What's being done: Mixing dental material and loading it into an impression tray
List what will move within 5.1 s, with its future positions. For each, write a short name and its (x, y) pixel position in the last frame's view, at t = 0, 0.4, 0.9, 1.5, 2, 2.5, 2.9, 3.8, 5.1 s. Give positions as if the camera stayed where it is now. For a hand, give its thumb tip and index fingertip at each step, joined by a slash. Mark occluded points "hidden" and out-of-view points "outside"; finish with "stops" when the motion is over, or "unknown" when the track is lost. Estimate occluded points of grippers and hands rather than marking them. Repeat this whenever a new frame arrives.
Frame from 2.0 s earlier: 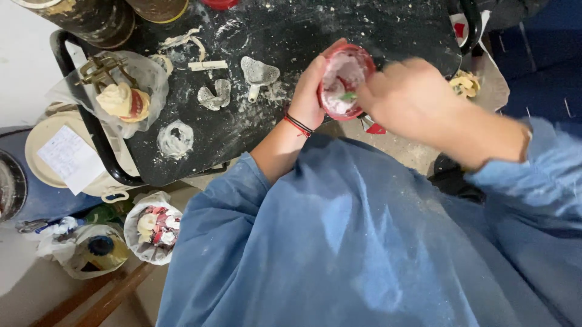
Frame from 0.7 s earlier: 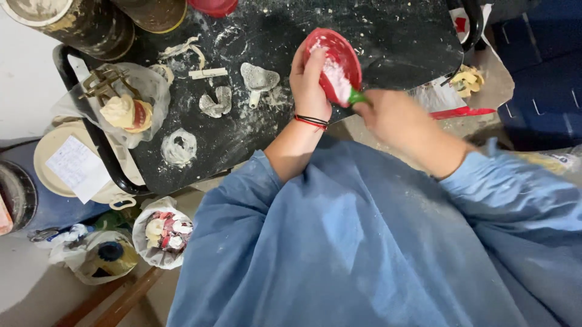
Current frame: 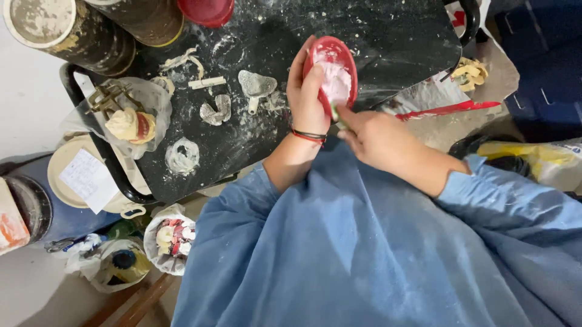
red rubber mixing bowl: (333, 74) (329, 72) (334, 79) (353, 74) (336, 70) (335, 61) (338, 67) (366, 68) (336, 58)
green plastic spatula: (337, 117) (344, 101) (353, 80) (382, 41) (360, 91) (351, 97) (362, 58) (389, 31) (336, 85)
left hand: (320, 66)/(311, 42) (321, 68)/(310, 39) (327, 70)/(327, 42) (345, 69)/(331, 52) (317, 75)/(307, 49) (319, 56)/(315, 26) (330, 68)/(319, 28) (353, 58)/(346, 39) (328, 61)/(315, 20)
right hand: (341, 136)/(336, 104) (354, 122)/(342, 88) (369, 76)/(376, 72) (396, 54)/(389, 36) (358, 95)/(361, 100) (350, 107)/(340, 81) (367, 81)/(356, 52) (402, 36)/(399, 16) (358, 102)/(347, 69)

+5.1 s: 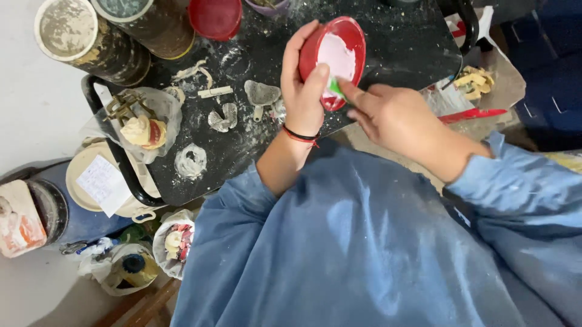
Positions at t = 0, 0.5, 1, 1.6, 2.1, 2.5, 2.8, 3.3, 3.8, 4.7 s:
red rubber mixing bowl: (335, 62) (348, 69) (361, 57) (343, 47) (329, 65) (338, 68) (374, 94) (391, 87) (389, 74) (394, 52)
green plastic spatula: (336, 88) (375, 31) (393, 20) (375, 77) (416, 77) (390, 101) (382, 59) (401, 50) (373, 92) (396, 47)
left hand: (327, 65)/(314, 27) (342, 63)/(339, 31) (346, 64)/(334, 34) (327, 55)/(314, 23) (309, 52)/(328, 41) (315, 55)/(318, 40) (368, 70)/(371, 53) (370, 69)/(370, 56) (365, 60)/(379, 32) (381, 48)/(381, 13)
right hand: (358, 104)/(346, 73) (390, 34)/(379, 25) (398, 25)/outside (375, 81)/(365, 81) (431, 83)/(419, 72) (401, 105)/(396, 110) (402, 51)/(390, 38) (418, 49)/(416, 37) (410, 106)/(391, 81) (423, 80)/(411, 53)

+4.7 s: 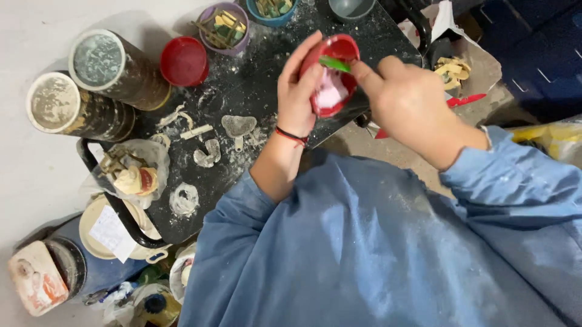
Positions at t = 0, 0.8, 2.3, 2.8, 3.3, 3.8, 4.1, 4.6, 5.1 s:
red rubber mixing bowl: (332, 74) (325, 64) (292, 91) stops
green plastic spatula: (342, 65) (354, 54) (362, 92) (327, 68) (352, 100) (368, 92) (349, 91) (340, 97) (326, 78)
perforated metal upper impression tray: (238, 126) (238, 126) (242, 124) (316, 89) (309, 91) (329, 127) (319, 91) (311, 91) (326, 100)
left hand: (324, 71)/(320, 39) (320, 64)/(312, 33) (242, 137)/(239, 135) (305, 108)/(311, 94) (302, 109)/(312, 101) (319, 128)/(325, 131) (306, 108)/(314, 109) (299, 106)/(303, 112) (311, 111)/(317, 108)
right hand: (374, 90)/(356, 68) (373, 74)/(368, 56) (383, 90)/(369, 90) (364, 71)/(348, 51) (384, 102)/(374, 84) (393, 85)/(384, 78) (387, 104)/(376, 84) (381, 97)/(359, 87) (363, 95)/(349, 72)

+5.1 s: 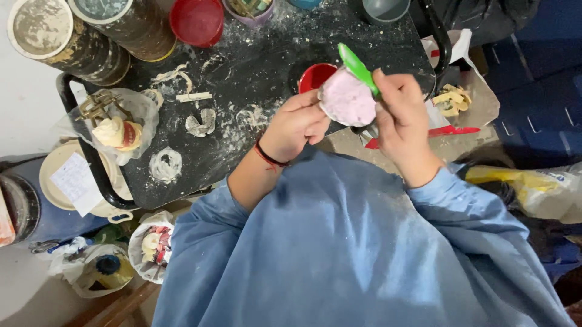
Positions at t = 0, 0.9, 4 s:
green plastic spatula: (363, 74) (341, 89) (345, 75)
perforated metal upper impression tray: (347, 98) (250, 103) (247, 115)
left hand: (327, 105)/(333, 104) (245, 119)/(250, 122) (251, 15)/(252, 20)
right hand: (382, 102)/(377, 75) (357, 81)/(346, 74) outside

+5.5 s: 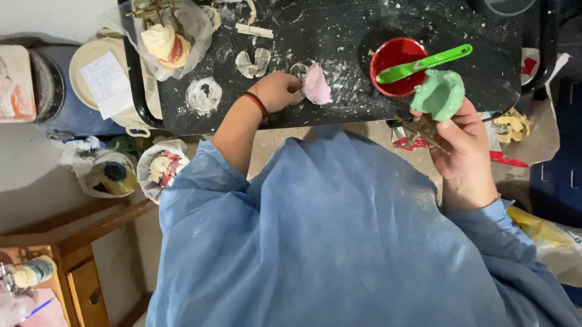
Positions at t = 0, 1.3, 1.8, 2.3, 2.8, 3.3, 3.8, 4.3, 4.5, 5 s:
perforated metal upper impression tray: (315, 84) (468, 114) (468, 107) (549, 96) outside outside outside outside outside hidden
green and yellow dental cast on metal hinge: (438, 95) (449, 122) (443, 118) (495, 120) (534, 119) (542, 126) (541, 117) outside outside outside
left hand: (298, 98)/(295, 98) (432, 88)/(417, 108) (426, 86)/(414, 104) (471, 128)/(483, 83) (521, 147)/(529, 78) (536, 155)/(558, 86) (540, 147)/(556, 74) outside outside outside
right hand: (440, 124)/(435, 95) (429, 149)/(487, 122) (425, 147)/(475, 116) (469, 122)/(543, 118) (510, 140)/outside (516, 131)/outside (515, 124)/outside (577, 103)/outside outside outside

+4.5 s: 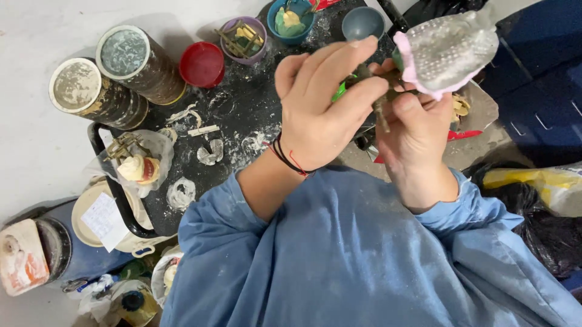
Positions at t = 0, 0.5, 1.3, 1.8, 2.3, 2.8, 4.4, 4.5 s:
perforated metal upper impression tray: (447, 52) (429, 26) (417, 12) (422, 23) (411, 45) (401, 75) (378, 59) (378, 62)
green and yellow dental cast on metal hinge: (400, 65) (435, 66) (436, 34) (433, 52) (373, 43) (363, 56) (382, 84) (382, 85)
left hand: (367, 74)/(384, 83) (348, 63)/(355, 69) (345, 53)/(351, 60) (352, 59)/(354, 62) (357, 56)/(353, 75) (361, 72)/(356, 88) (358, 96)/(341, 86) (359, 100)/(344, 87)
right hand: (401, 100)/(404, 58) (463, 100)/(494, 90) (354, 113)/(374, 84) (364, 132)/(409, 95) (451, 136)/(470, 13) (376, 145)/outside (480, 111)/(498, 43) (390, 190)/(510, 81)

